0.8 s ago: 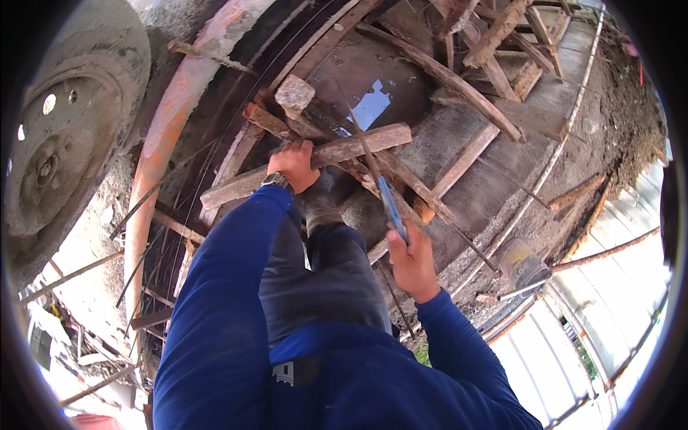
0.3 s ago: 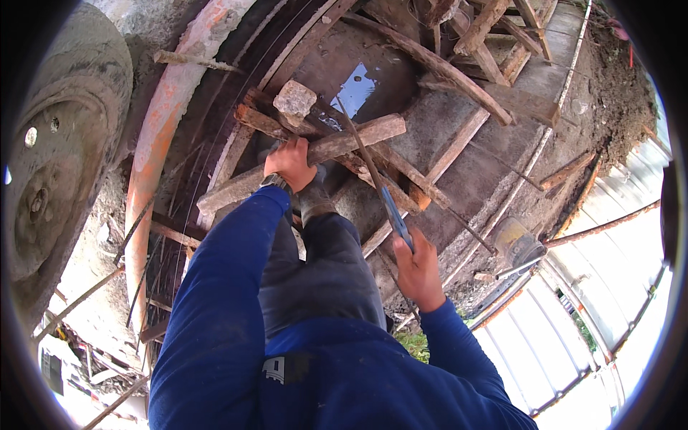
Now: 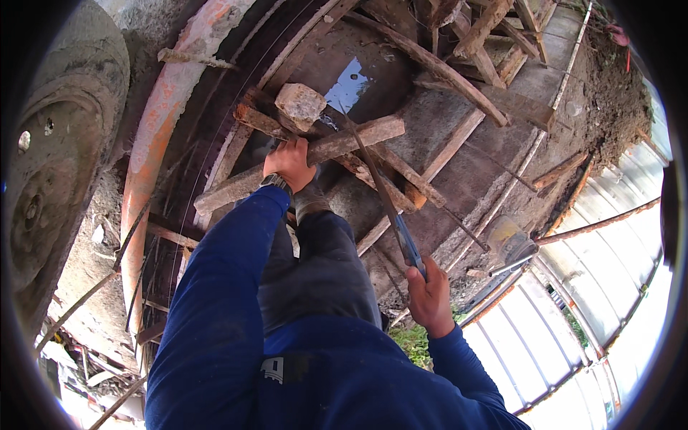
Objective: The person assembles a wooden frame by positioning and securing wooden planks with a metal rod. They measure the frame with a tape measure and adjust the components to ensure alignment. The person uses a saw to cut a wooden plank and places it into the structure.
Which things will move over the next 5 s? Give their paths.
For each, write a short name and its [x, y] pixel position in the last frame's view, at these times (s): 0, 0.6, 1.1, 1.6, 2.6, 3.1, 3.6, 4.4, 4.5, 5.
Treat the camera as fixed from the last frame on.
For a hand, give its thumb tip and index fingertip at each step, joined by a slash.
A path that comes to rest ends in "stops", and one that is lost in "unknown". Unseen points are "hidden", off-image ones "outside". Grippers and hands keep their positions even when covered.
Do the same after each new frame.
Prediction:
hand saw with blue handle: [387, 204] [364, 150] [385, 194] [346, 111] [373, 183] [392, 212] [391, 212] [346, 108] stops
right hand: [411, 268]/[412, 264] [380, 193]/[387, 201] [409, 243]/[410, 247] [365, 144]/[372, 137] [400, 222]/[399, 209] [414, 262]/[414, 242] [415, 264]/[413, 244] [366, 153]/[368, 144] [361, 142]/[364, 133] [362, 136]/[363, 129]

